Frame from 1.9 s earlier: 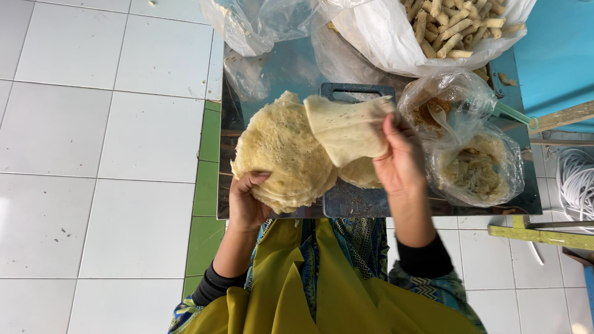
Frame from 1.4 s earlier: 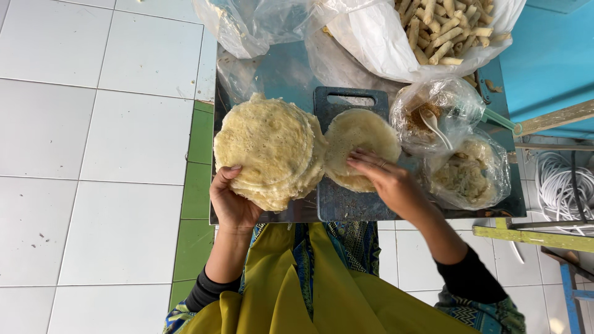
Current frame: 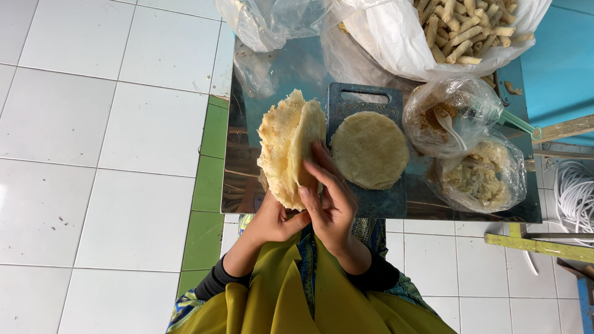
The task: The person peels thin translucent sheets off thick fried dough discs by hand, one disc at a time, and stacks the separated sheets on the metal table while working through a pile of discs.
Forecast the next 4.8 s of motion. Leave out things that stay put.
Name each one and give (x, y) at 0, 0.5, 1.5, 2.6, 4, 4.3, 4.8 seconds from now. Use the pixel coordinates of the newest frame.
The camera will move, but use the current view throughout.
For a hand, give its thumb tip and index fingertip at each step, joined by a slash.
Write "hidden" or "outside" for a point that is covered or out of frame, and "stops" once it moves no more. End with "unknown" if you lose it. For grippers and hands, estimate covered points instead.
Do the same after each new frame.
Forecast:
thick stack of dough sheets: (290, 150) (298, 153) (288, 152) (275, 145) (287, 147) stops
thin stack of dough sheets: hidden hidden (315, 148) (380, 138) (342, 148) (339, 147) (333, 153)
left hand: (308, 214)/(307, 180) (288, 191)/(301, 174) (309, 186)/(303, 173) (269, 154)/(248, 133) (303, 174)/(340, 158) (345, 195)/(347, 172) (335, 182)/(347, 172)
right hand: (302, 186)/(308, 163) (317, 195)/(321, 182) (341, 167)/(336, 159) (415, 151)/(429, 129) (341, 194)/(349, 183) (348, 182)/(351, 175) (374, 173)/(372, 160)

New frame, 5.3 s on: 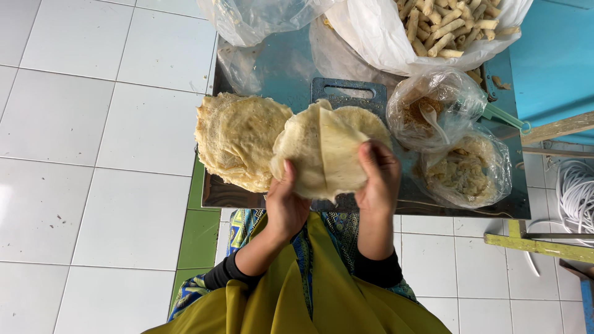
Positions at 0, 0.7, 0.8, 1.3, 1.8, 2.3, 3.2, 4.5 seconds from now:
thin stack of dough sheets: (304, 151) (290, 165) (288, 162) (253, 147) (254, 143) (262, 143) (301, 128) (356, 123)
thin round dough sheet: (342, 153) (376, 167) (382, 167) (404, 162) (351, 145) (351, 141) (368, 125) (368, 125)
left hand: (283, 165)/(303, 156) (252, 150)/(269, 137) (244, 146)/(263, 134) (204, 148)/(217, 129) (213, 149)/(227, 132) (218, 154)/(229, 134) (273, 154)/(297, 131) (343, 158)/(349, 127)
right hand: (366, 150)/(362, 150) (424, 148)/(425, 139) (437, 147)/(438, 135) (432, 151)/(430, 139) (350, 116)/(349, 109) (353, 115)/(355, 107) (332, 162)/(336, 150) (351, 160)/(353, 148)

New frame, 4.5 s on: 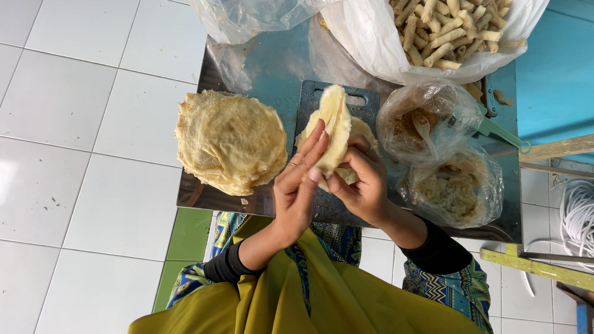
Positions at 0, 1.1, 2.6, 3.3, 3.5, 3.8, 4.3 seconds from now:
thin stack of dough sheets: (331, 135) (282, 187) (230, 159) (286, 166) (279, 170) (271, 171) (256, 177)
thin round dough sheet: hidden (325, 197) (318, 158) (291, 168) stops
left hand: (313, 171)/(323, 138) (234, 157)/(265, 149) (178, 163)/(199, 139) (271, 217)/(255, 161) (278, 209)/(255, 158) (250, 199)/(266, 170) (232, 183)/(254, 169)
right hand: (324, 173)/(329, 160) (373, 172)/(368, 156) (343, 127)/(348, 115) (328, 199)/(308, 185) (298, 206)/(283, 187) (271, 216)/(275, 176) (322, 199)/(302, 173)

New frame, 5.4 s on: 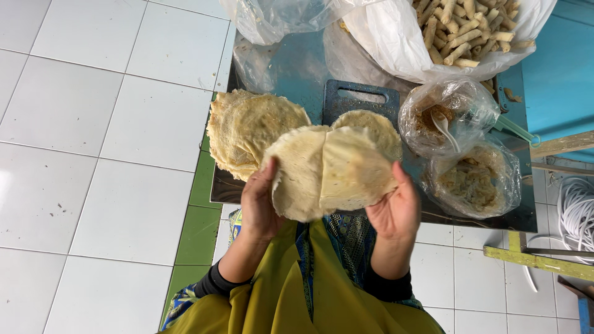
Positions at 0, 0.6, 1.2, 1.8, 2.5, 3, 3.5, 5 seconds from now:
thin stack of dough sheets: (299, 173) (265, 154) (276, 151) (293, 149) (314, 159) (338, 169) (323, 165) (275, 155)
thin round dough sheet: (356, 170) (397, 146) (365, 147) (372, 138) stops
left hand: (269, 163)/(293, 153) (223, 157)/(244, 139) (238, 160)/(256, 144) (268, 166)/(291, 146) (267, 160)/(299, 146) (312, 222)/(324, 170) (324, 190)/(321, 157) (223, 161)/(245, 137)
right hand: (403, 163)/(377, 154) (434, 126)/(421, 116) (363, 123)/(363, 107) (333, 167)/(335, 145) (382, 155)/(362, 143) (337, 193)/(348, 175) (327, 180)/(335, 170) (424, 148)/(421, 147)

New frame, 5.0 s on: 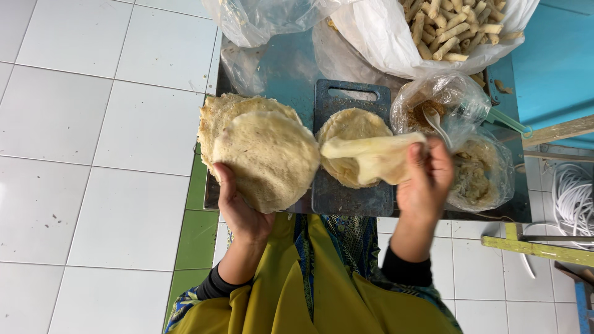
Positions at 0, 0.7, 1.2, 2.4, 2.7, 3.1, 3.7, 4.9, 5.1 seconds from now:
thin stack of dough sheets: (266, 160) (255, 163) (285, 162) (311, 166) (304, 166) (310, 170) (305, 180) (303, 183) (308, 189)
thin round dough sheet: (376, 156) (354, 147) (359, 145) stops
left hand: (214, 169)/(235, 143) (215, 172)/(232, 146) (254, 175)/(273, 145) (316, 199)/(311, 189) (307, 197)/(305, 188) (305, 194)/(303, 190) (283, 175)/(291, 176) (288, 196)/(281, 188) (292, 190)/(281, 180)
right hand: (415, 147)/(413, 145) (369, 121)/(369, 113) (362, 143)/(368, 131) (327, 194)/(325, 187) (326, 191)/(324, 186) (340, 184)/(335, 171) (331, 184)/(330, 176) (320, 203)/(339, 184) (312, 216)/(325, 194)

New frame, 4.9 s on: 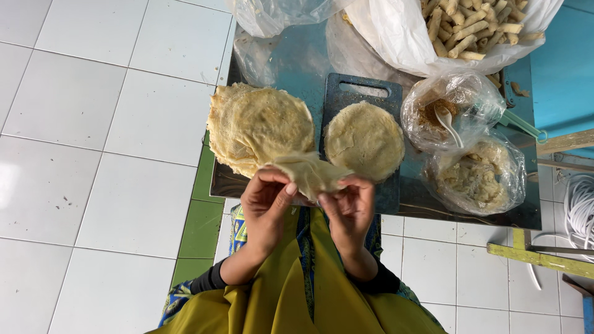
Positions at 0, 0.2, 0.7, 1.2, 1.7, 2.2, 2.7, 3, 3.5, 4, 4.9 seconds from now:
thin stack of dough sheets: (308, 174) (313, 181) (319, 187) (312, 182) (313, 165) (318, 181) (287, 167) (280, 157) (377, 199) (367, 145) (375, 146)
thin round dough sheet: hidden hidden hidden hidden hidden hidden (348, 166) (376, 168) (429, 207) (421, 162) (395, 114)
left hand: (292, 186)/(286, 178) (297, 182)/(287, 171) (309, 195)/(298, 174) (312, 198)/(299, 166) (305, 183)/(312, 177) (314, 195)/(308, 162) (258, 155)/(266, 146) (236, 145)/(248, 133) (391, 188)/(392, 184) (357, 119)/(346, 115) (389, 106)/(377, 99)
right hand: (324, 196)/(344, 178) (316, 209)/(330, 187) (324, 194)/(339, 163) (329, 180)/(338, 178) (331, 188)/(349, 166) (329, 180)/(338, 176) (380, 169)/(382, 166) (421, 170)/(424, 166) (417, 201)/(410, 167) (388, 128)/(397, 123) (410, 112)/(411, 82)

